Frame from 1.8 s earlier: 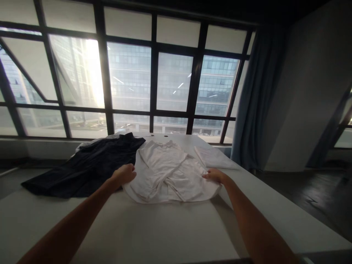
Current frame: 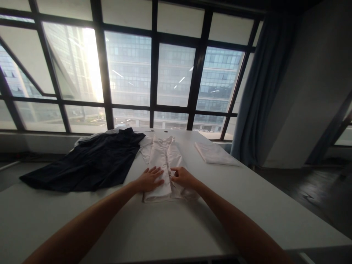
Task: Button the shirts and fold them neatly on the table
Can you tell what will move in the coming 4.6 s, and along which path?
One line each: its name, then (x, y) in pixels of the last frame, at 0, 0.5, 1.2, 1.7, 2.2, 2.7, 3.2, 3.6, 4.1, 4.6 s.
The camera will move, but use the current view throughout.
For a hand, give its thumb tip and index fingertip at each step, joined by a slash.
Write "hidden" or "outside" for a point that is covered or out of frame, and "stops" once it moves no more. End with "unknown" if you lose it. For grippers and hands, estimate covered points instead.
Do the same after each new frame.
white shirt: (166, 166) (167, 165) (169, 174) (171, 180) (172, 182) (170, 184) (168, 184) (171, 188) (169, 180) (169, 183)
left hand: (164, 181)/(164, 171) (166, 190)/(169, 175) (173, 207)/(181, 198) (175, 198)/(180, 185) (178, 199)/(182, 191) (211, 225)/(208, 219) (193, 194)/(192, 197) (170, 181)/(170, 173) (158, 151)/(159, 149) (159, 153)/(160, 150)
right hand: (171, 179)/(168, 171) (171, 188)/(169, 172) (180, 171)/(181, 164) (179, 174)/(181, 165) (189, 167)/(188, 162) (176, 167)/(174, 162) (173, 161)/(173, 157) (171, 166)/(172, 161) (162, 157)/(162, 155) (156, 167)/(157, 161)

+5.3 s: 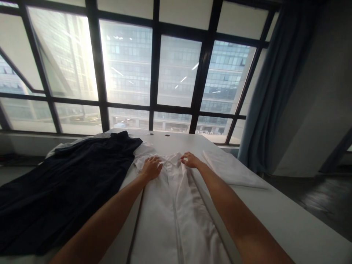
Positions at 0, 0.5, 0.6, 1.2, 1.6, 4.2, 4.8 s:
white shirt: (173, 205) (175, 206) (175, 207) (175, 205) (169, 209) (171, 197) (172, 194)
left hand: (164, 165)/(163, 163) (182, 183)/(184, 180) (181, 183)/(183, 181) (181, 184)/(182, 181) (173, 174)/(177, 170) unknown
right hand: (182, 161)/(181, 159) (181, 157)/(182, 157) (182, 160)/(181, 157) (177, 161)/(179, 156) (181, 176)/(181, 171) (186, 169)/(188, 166) (188, 167)/(190, 161)

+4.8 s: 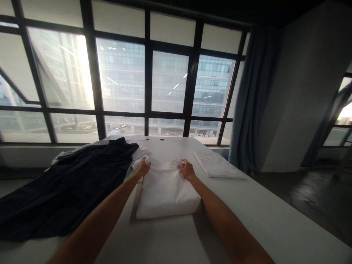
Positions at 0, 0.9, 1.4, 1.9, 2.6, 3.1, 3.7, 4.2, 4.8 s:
white shirt: (166, 189) (170, 202) (166, 199) (166, 206) (166, 208) (160, 212) (163, 214) (181, 229) (204, 149)
right hand: (179, 166)/(181, 160) (193, 210)/(191, 201) (165, 203)/(167, 189) (171, 205)/(178, 199) (183, 189)/(184, 180) (172, 188)/(172, 177) (171, 180)/(175, 173) unknown

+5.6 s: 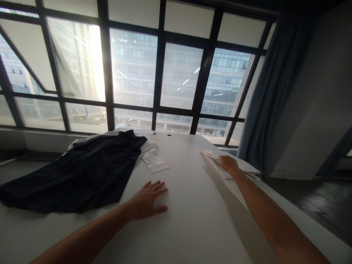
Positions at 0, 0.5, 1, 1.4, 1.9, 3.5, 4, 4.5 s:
navy short-sleeved shirt: (85, 173) (85, 173) (84, 172) (103, 199) (115, 209) (159, 205) stops
left hand: (168, 209)/(168, 189) (157, 186)/(156, 178) (130, 175)/(128, 176) (167, 196)/(162, 201) (160, 192)/(155, 196) (119, 161)/(116, 157) (110, 167)/(112, 161) (128, 156)/(126, 155)
right hand: (221, 163)/(218, 160) (215, 173)/(213, 168) (196, 183)/(192, 183) (187, 184)/(182, 175) (166, 200)/(161, 194) unknown

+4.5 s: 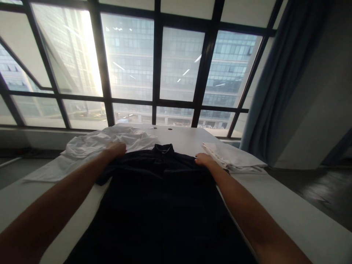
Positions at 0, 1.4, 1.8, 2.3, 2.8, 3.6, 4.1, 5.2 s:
left hand: (127, 153)/(125, 152) (165, 158)/(163, 162) (165, 159)/(162, 166) (163, 161)/(162, 165) (164, 160)/(163, 165) (161, 161)/(163, 160) (162, 167)/(163, 166) (167, 166)/(164, 170)
right hand: (193, 160)/(194, 159) (165, 158)/(165, 160) (165, 160)/(165, 162) (166, 162)/(165, 162) (165, 163)/(165, 164) (166, 161)/(165, 162) (166, 163)/(167, 164) (166, 166)/(167, 166)

